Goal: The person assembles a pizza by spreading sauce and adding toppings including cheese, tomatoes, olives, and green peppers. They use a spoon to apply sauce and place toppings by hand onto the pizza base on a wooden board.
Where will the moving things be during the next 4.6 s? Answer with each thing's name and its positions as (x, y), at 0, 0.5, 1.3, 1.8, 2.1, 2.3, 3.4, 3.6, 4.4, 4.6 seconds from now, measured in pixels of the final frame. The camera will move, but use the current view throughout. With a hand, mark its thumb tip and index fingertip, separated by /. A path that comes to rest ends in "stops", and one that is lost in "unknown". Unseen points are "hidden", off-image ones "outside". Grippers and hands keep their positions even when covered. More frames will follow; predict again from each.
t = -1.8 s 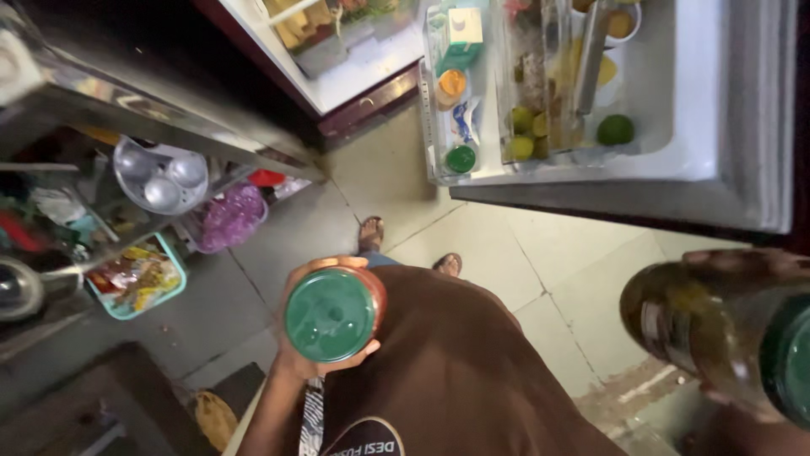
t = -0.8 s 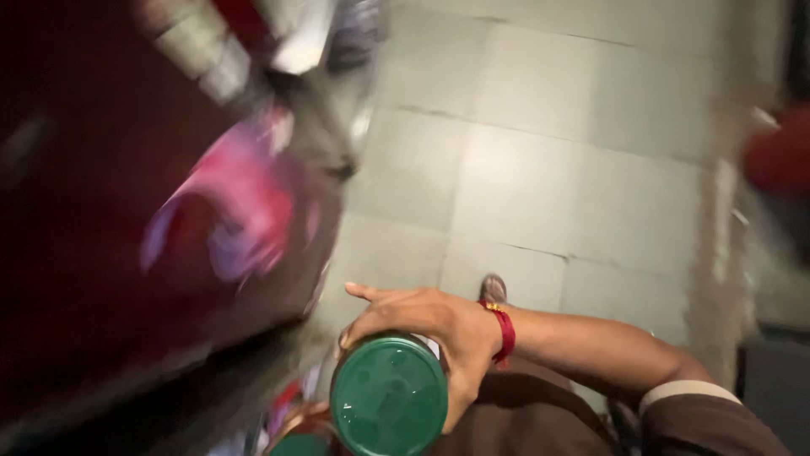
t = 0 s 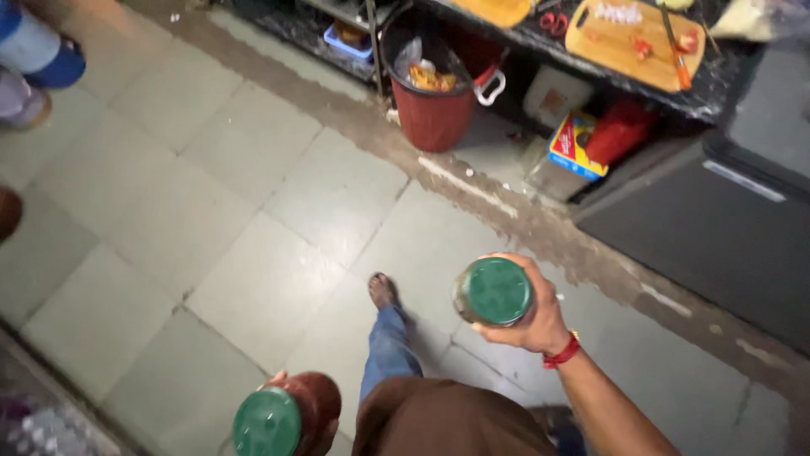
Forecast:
glass jar of red peppers: (299, 410) (369, 181) (523, 117) (547, 109) (540, 108) (534, 110) (573, 109) stops
green jar lid: (267, 423) (349, 165) (528, 95) (556, 86) (548, 70) (546, 56) (677, 290) (672, 249) stops
glass jar of green jalapenos: (481, 293) (556, 231) (800, 157) outside (794, 130) stops
green jar lid: (496, 290) (565, 224) outside outside outside stops
left hand: (339, 394)/(287, 359) (385, 202)/(357, 153) (519, 144)/(536, 88) (538, 137)/(571, 83) (548, 122)/(576, 90) (550, 118)/(576, 93) (469, 119)/(483, 78) (428, 134)/(430, 106) (398, 152)/(394, 133) (399, 148)/(396, 128)
right hand: (479, 321)/(497, 256) (530, 240)/(595, 213) (777, 152)/outside (785, 176)/outside (526, 84)/(577, 72) (523, 83)/(558, 64) (673, 309)/(687, 319) (608, 178)/(620, 163) (583, 119)/(588, 110) (580, 124)/(590, 115)

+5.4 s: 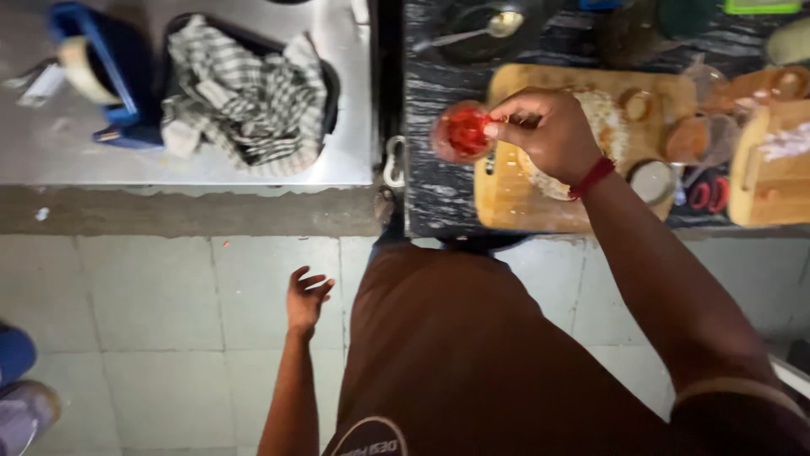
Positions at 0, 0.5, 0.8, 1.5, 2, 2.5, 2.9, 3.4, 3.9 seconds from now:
red pepper slice: (487, 129) (559, 167) stops
red pepper slice: hidden hidden (610, 146) (607, 128) (605, 114) stops
left hand: (329, 281)/(307, 266) (341, 287)/(323, 273) (338, 280)/(317, 268) (339, 296)/(318, 284) (339, 294)/(318, 282) (339, 290)/(318, 279) (339, 289)/(319, 277) (341, 277)/(322, 264) (339, 293)/(321, 280)
right hand: (494, 128)/(497, 119) (560, 168)/(565, 164) (607, 149)/(610, 143) (556, 115)/(563, 108) (482, 152)/(473, 133) (486, 137)/(480, 129) (492, 127)/(494, 117) (489, 123)/(492, 117) (477, 152)/(470, 144)

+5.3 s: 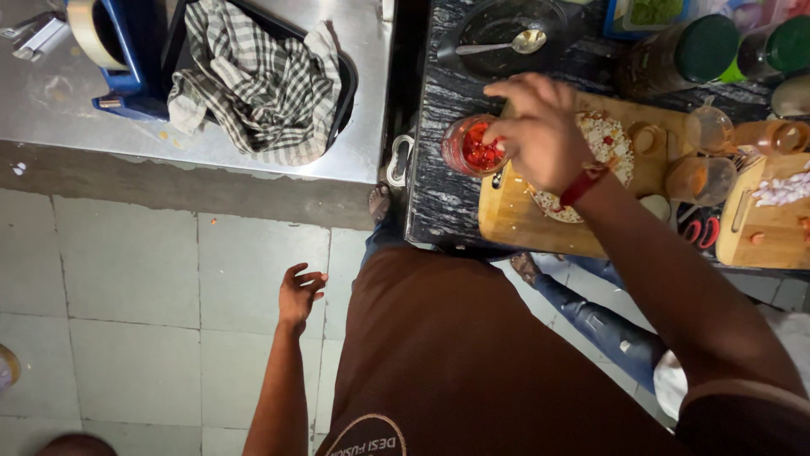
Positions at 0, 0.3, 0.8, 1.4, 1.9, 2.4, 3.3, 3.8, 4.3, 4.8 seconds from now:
glass jar of red peppers: (473, 146) (473, 146) (473, 146) (473, 146) (473, 146) (473, 146) (473, 146) (454, 160) (420, 152) (419, 142)
green jar lid: (654, 209) (654, 209) (654, 209) (654, 209) (654, 209) (654, 209) (650, 229) (489, 161) (447, 150) (450, 142)
red pepper slice: hidden hidden (487, 142) (538, 203) stops
left hand: (326, 278)/(307, 266) (324, 280)/(304, 267) (322, 283)/(303, 270) (330, 268)/(312, 254) (329, 275)/(309, 261) (338, 264)/(319, 246) (378, 237)/(359, 204) (468, 196)/(450, 119) (436, 160)/(430, 119) (433, 152)/(423, 113)
right hand: (503, 142)/(491, 142) (488, 155)/(479, 151) (492, 145)/(490, 140) (621, 218)/(629, 213) (624, 218)/(636, 214) (589, 220)/(599, 207) (615, 241)/(653, 204) (470, 198)/(493, 148) (405, 157)/(404, 112) (403, 144)/(411, 96)

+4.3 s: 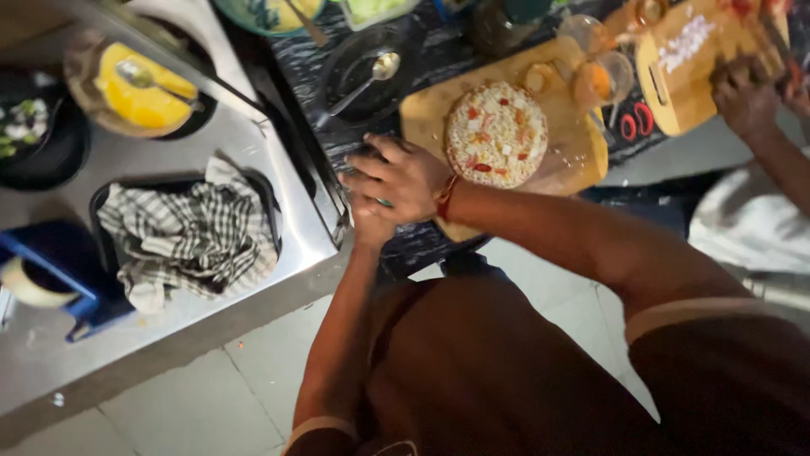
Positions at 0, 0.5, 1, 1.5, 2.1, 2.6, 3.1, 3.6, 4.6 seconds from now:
glass jar of red peppers: (377, 190) (369, 184) (410, 186) (406, 192) stops
green jar lid: (382, 193) (378, 187) (415, 174) (410, 192) stops
glass jar of green jalapenos: (500, 25) (500, 25) (520, 28) (511, 42) (395, 263) (408, 272) (423, 262) (433, 257) (433, 257)
green jar lid: (525, 6) (525, 6) (527, 9) (529, 28) (399, 268) (426, 291) (589, 218) (608, 174) (608, 174)
left hand: (396, 187)/(373, 157) (390, 182)/(366, 155) (426, 225)/(359, 189) (425, 255)/(378, 242) (415, 261)/(388, 229) (423, 268)/(408, 235) (438, 278)/(404, 218) (383, 288)/(364, 268) (351, 358)/(336, 351)
right hand: (363, 205)/(342, 172) (355, 196)/(342, 155) (514, 53)/outside (517, 95)/(517, 29) (381, 293)/(384, 243) (409, 294)/(386, 275) (623, 198)/(592, 193) (527, 229)/(513, 226) (447, 226)/(449, 220)

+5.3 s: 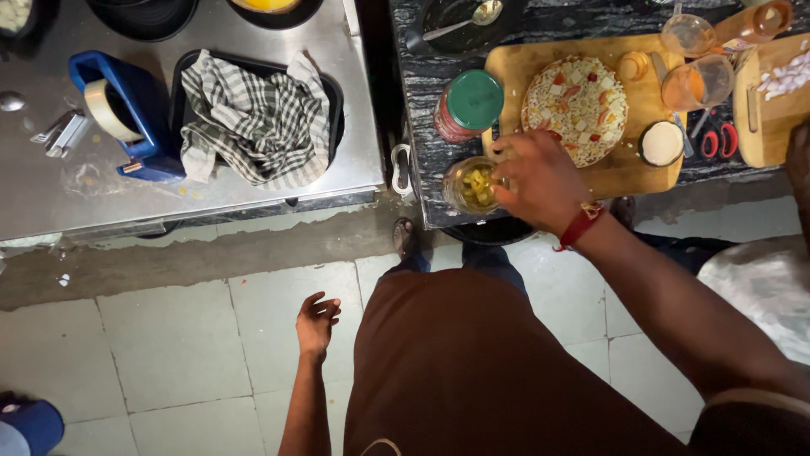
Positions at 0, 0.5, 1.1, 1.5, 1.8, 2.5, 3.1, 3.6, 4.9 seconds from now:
green jalapeno slice: hidden hidden hidden hidden hidden hidden (499, 191) (470, 196) (579, 172)
left hand: (339, 301)/(325, 294) (340, 299)/(327, 293) (342, 298)/(329, 291) (341, 300)/(327, 292) (343, 302)/(329, 295) (346, 300)/(333, 293) (339, 300)/(325, 292) (332, 300)/(320, 289) (482, 268)/(468, 249)
right hand: (496, 190)/(500, 182) (499, 191)/(501, 183) (492, 189)/(497, 184) (477, 194)/(478, 191) (478, 197)/(487, 185) (493, 191)/(494, 184) (502, 202)/(503, 192) (469, 201)/(474, 191) (736, 167)/(760, 153)

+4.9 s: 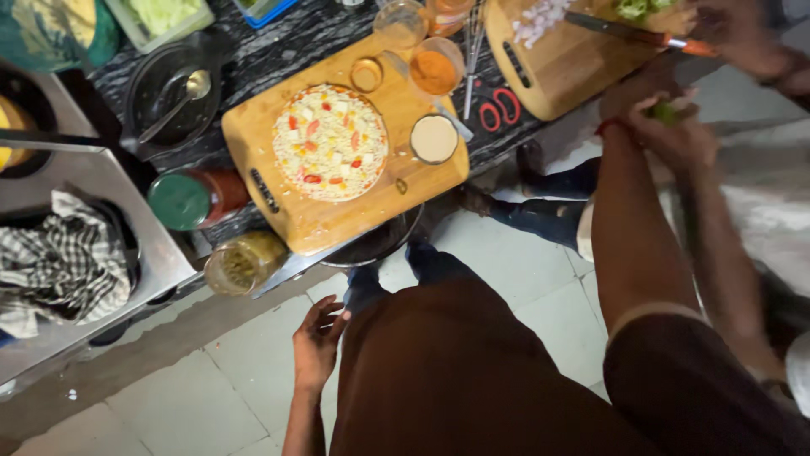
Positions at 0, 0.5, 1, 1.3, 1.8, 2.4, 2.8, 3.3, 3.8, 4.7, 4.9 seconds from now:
knife with orange handle: (643, 35) (634, 36) (624, 37) (584, 92) (471, 184) (445, 213) (440, 215) (436, 213) (437, 216) (479, 246) (523, 207)
left hand: (345, 315)/(334, 298) (352, 308)/(338, 293) (377, 280)/(363, 261) (395, 266)/(383, 248) (402, 206)/(391, 192) (398, 205)/(389, 189) (401, 199)/(392, 189) (401, 198)/(392, 181) (399, 190)/(396, 182) (398, 194)/(396, 182) (396, 211)/(400, 189)
right hand: (621, 75)/(641, 49) (651, 72)/(696, 42) (628, 72)/(635, 65) (586, 136)/(583, 136) (490, 234)/(476, 235) (468, 254)/(461, 260) (463, 251)/(454, 261) (457, 251)/(459, 241) (456, 250)/(458, 240) (487, 261)/(485, 247) (519, 222)/(521, 208)

